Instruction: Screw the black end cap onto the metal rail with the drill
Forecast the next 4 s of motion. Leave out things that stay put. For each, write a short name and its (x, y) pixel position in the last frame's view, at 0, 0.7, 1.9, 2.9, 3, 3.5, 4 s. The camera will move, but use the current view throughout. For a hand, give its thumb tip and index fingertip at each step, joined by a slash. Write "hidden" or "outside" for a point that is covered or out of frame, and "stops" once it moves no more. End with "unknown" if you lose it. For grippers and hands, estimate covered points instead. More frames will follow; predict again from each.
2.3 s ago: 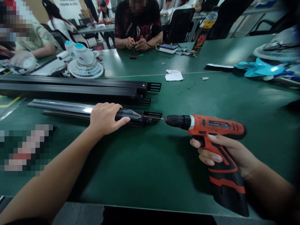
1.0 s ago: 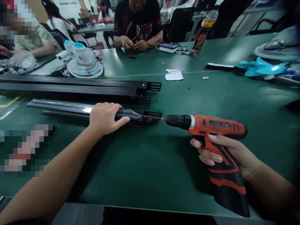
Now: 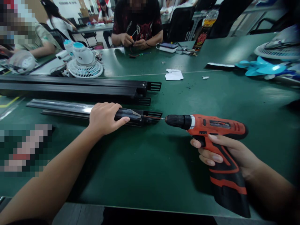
right hand: (206, 136)/(199, 145) (205, 136)/(199, 145) (207, 136)/(195, 145) (214, 132)/(201, 143) (212, 134)/(200, 142) stops

